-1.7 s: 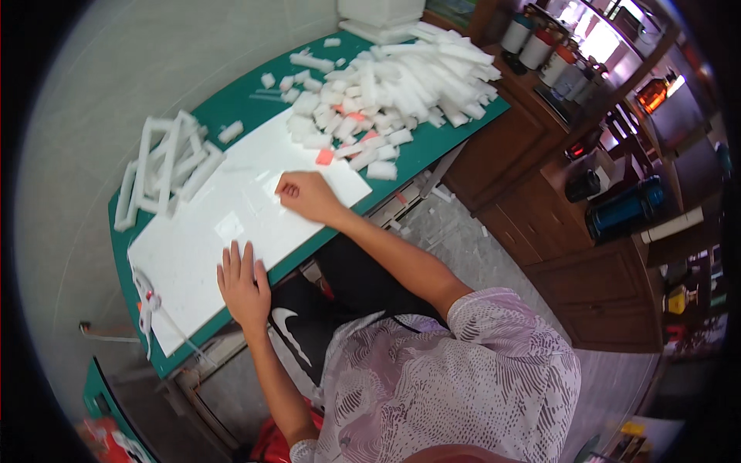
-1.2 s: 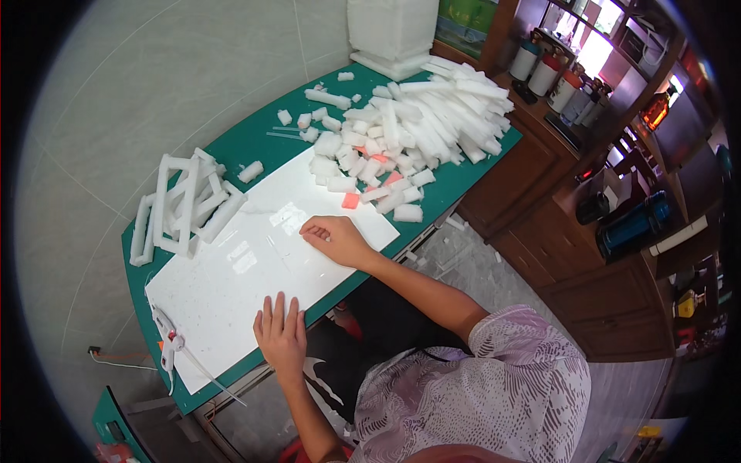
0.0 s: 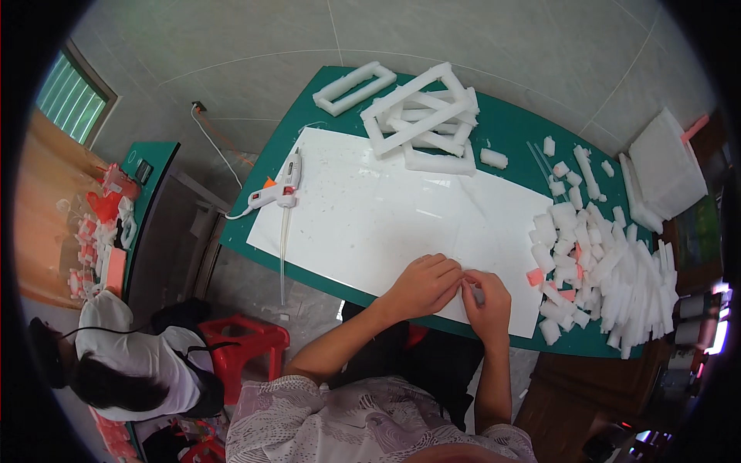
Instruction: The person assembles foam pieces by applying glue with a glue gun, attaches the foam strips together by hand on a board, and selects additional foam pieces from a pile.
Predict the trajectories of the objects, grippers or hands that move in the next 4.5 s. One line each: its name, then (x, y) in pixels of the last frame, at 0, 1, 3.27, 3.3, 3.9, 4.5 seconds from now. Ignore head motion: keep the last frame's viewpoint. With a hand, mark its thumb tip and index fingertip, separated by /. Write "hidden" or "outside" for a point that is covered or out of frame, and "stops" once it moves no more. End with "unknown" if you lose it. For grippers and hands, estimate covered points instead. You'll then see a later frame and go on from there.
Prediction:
left hand: (453, 283)/(457, 275) (436, 270)/(435, 269) (431, 271)/(431, 269) stops
right hand: (463, 280)/(466, 275) (446, 285)/(449, 279) (458, 274)/(462, 268) stops

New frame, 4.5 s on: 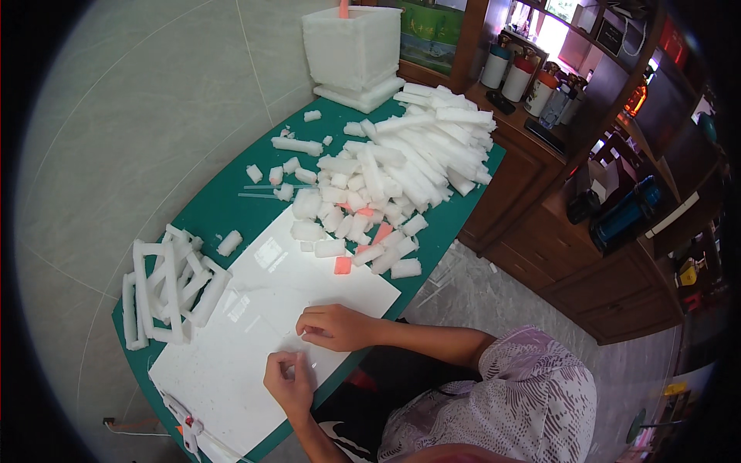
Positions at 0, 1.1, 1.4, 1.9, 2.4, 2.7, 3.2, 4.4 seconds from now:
left hand: (299, 353)/(292, 355) (296, 351)/(288, 349) (296, 351)/(289, 348) (298, 350)/(295, 347) (300, 350)/(297, 350) (303, 349)/(298, 346) stops
right hand: (307, 335)/(305, 331) (306, 352)/(301, 347) (306, 348)/(303, 344) (306, 347)/(304, 343) (309, 350)/(306, 343) (309, 346)/(307, 339) (340, 295)/(338, 290) (400, 237)/(397, 229)

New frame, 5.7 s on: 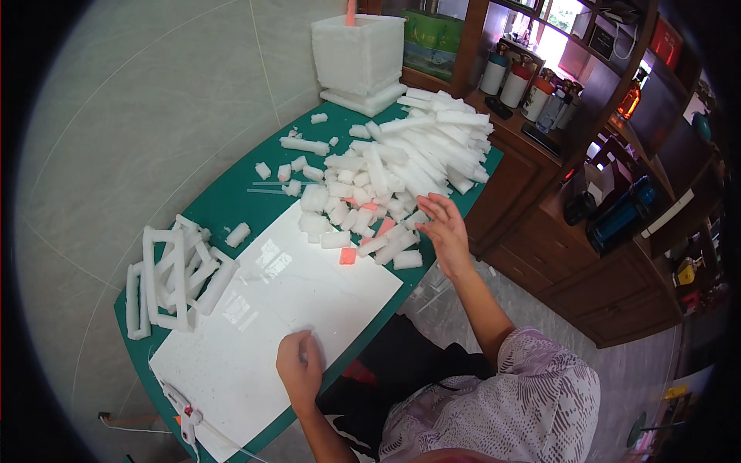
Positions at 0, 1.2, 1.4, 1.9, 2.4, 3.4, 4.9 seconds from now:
long white foam strips: hidden hidden hidden hidden (408, 118) (442, 88) (432, 98)
right hand: (425, 223)/(429, 190) (429, 124)/(426, 110) (421, 135)/(416, 120) (407, 159)/(394, 138) (416, 133)/(412, 108) (462, 94)/(456, 85) (453, 111)/(449, 94)

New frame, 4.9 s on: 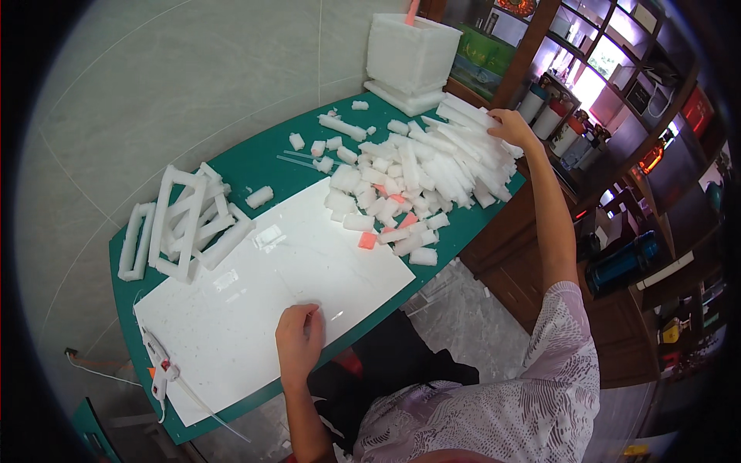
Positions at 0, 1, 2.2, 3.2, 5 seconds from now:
long white foam strips: (471, 112) (311, 302) (313, 308) (310, 306) (305, 309)
left hand: (314, 313)/(313, 307) (283, 326)/(277, 313) (286, 335)/(284, 322) (279, 335)/(272, 319) (273, 335)/(265, 322)
right hand: (489, 129)/(488, 113) (345, 293)/(323, 270) (351, 291)/(334, 280) (340, 297)/(331, 284) unknown

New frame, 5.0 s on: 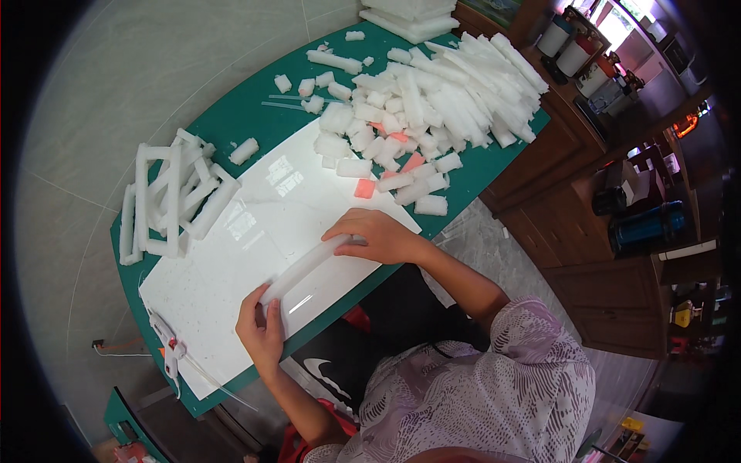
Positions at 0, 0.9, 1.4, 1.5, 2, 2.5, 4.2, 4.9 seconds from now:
left hand: (272, 298)/(262, 285) (274, 300)/(266, 285) (290, 302)/(274, 283) (290, 301)/(273, 283) (291, 300)/(275, 283) (293, 300)/(275, 283) stops

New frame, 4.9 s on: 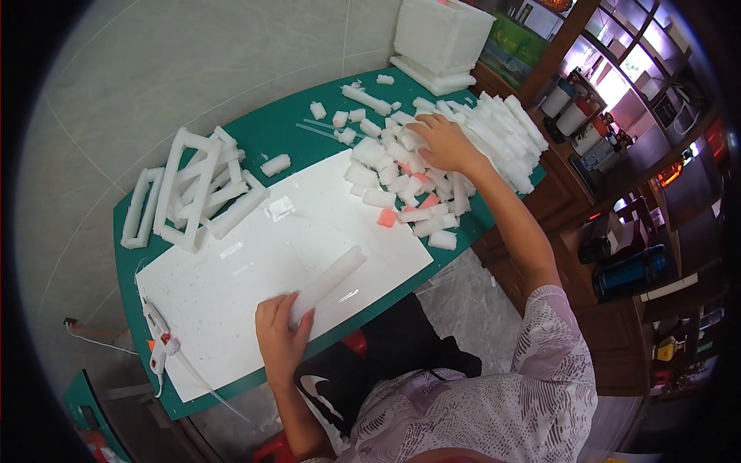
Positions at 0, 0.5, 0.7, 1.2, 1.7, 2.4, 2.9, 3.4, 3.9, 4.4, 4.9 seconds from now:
short white foam block: hidden hidden (417, 164) (415, 154) (416, 154) (418, 142) (410, 156) (440, 154) (439, 173) (445, 168) (447, 168)
right hand: (420, 148)/(411, 129) (419, 135)/(408, 109) (425, 172)/(408, 147) (419, 168)/(408, 142) (418, 169)/(409, 143) (421, 157)/(412, 127) (412, 172)/(405, 142) (439, 172)/(430, 141) (441, 190)/(426, 161) (448, 182)/(435, 158) (450, 179)/(437, 159)

